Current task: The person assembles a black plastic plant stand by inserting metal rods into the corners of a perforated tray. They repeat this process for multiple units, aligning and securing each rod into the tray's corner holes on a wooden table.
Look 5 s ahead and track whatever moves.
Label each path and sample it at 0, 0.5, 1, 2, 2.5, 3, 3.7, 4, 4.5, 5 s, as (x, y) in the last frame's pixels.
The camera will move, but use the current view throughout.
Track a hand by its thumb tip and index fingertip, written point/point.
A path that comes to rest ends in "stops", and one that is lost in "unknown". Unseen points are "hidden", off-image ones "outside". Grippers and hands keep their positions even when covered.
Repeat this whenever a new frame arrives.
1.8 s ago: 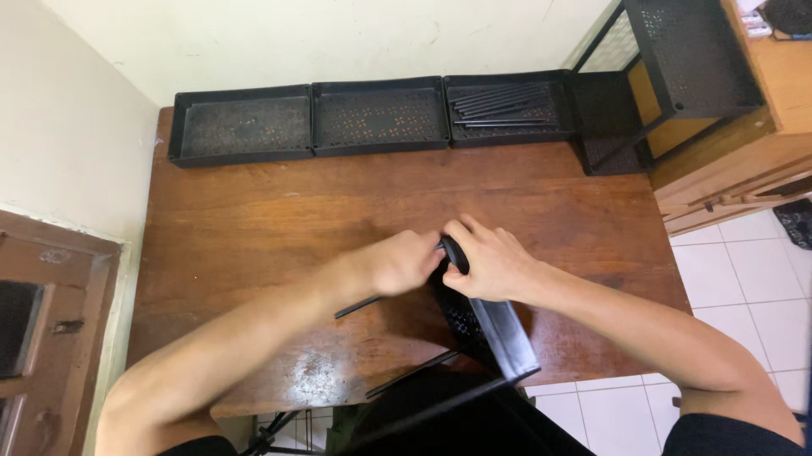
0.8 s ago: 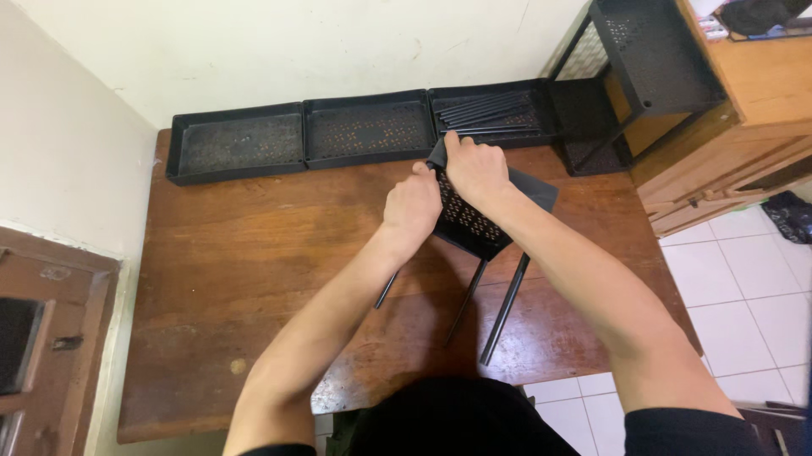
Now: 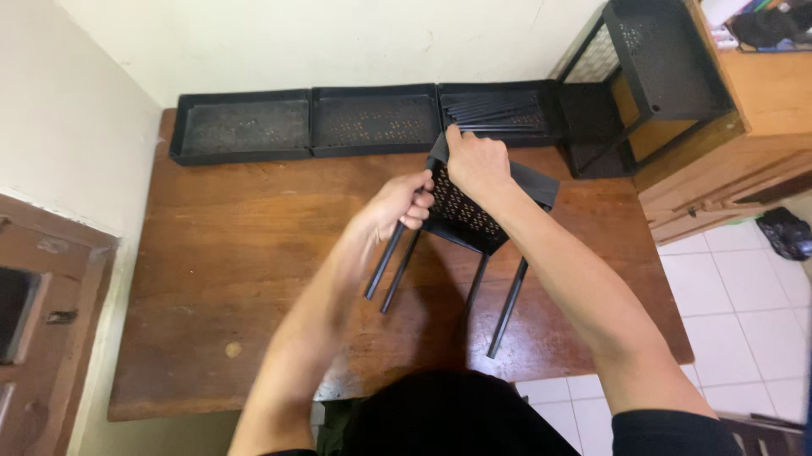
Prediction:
black perforated tray with attached rods: (480, 205) (481, 205) (495, 205) (433, 151) (464, 179) (464, 172) (455, 171) (458, 175) (455, 178) (450, 179)
black metal rod: hidden hidden hidden (330, 91) (391, 120) (395, 106) (376, 123) (386, 117) (380, 125) (372, 131)
left hand: (428, 174)/(426, 190) (428, 183)/(433, 199) (439, 178)/(438, 192) (469, 254)/(455, 255) (473, 268)/(460, 262) (472, 263)/(457, 261) (473, 262)/(456, 273) (468, 269)/(451, 268) (461, 274)/(445, 272) (440, 281)/(426, 269)
right hand: (459, 151)/(460, 139) (458, 152)/(460, 143) (473, 154)/(476, 146) (460, 206)/(479, 179) (468, 230)/(496, 213) (471, 224)/(494, 205) (470, 228)/(490, 205) stops

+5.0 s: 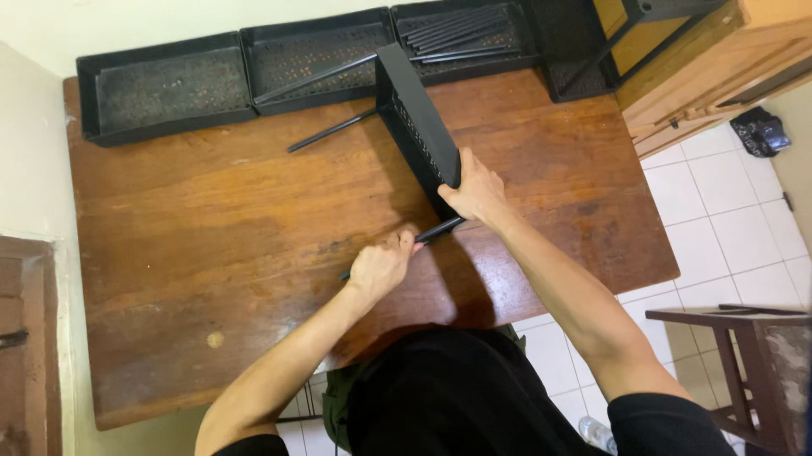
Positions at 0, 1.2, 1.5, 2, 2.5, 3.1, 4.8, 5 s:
black perforated tray with attached rods: (416, 129) (425, 107) (469, 118) (470, 127) (473, 125) (445, 124) (452, 114) (457, 115)
black metal rod: (315, 79) (331, 74) (530, 83) (551, 103) (540, 130) (366, 169) (398, 228) (420, 202)
left hand: (418, 245)/(400, 234) (466, 225)/(461, 226) (463, 231)/(468, 240) (451, 240)/(453, 248) (430, 253)/(427, 265) (385, 246)/(380, 238) (473, 183)/(451, 194) (470, 184)/(444, 187)
right hand: (442, 186)/(462, 155) (465, 184)/(484, 154) (475, 187)/(491, 173) (465, 198)/(484, 187) (461, 200)/(483, 191) (424, 220)/(460, 199) (485, 171)/(461, 114) (483, 169)/(467, 111)

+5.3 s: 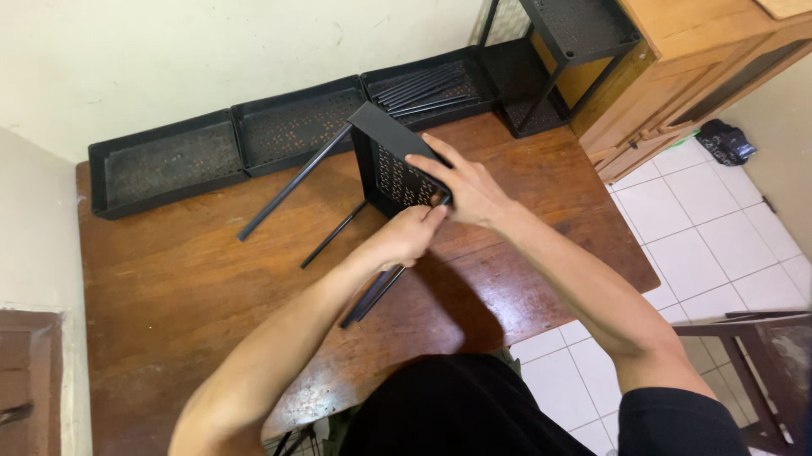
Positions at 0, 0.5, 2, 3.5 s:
black perforated tray with attached rods: (400, 167) (410, 153) (412, 177) (365, 130)
black metal rod: (391, 266) (418, 222) (394, 189) (433, 112)
left hand: (446, 202)/(440, 227) (451, 187)/(435, 197) (384, 167)/(394, 152) (389, 186)/(388, 157)
right hand: (440, 200)/(416, 158) (445, 153)/(458, 131) (460, 210)/(455, 191) (469, 99)/(483, 97)

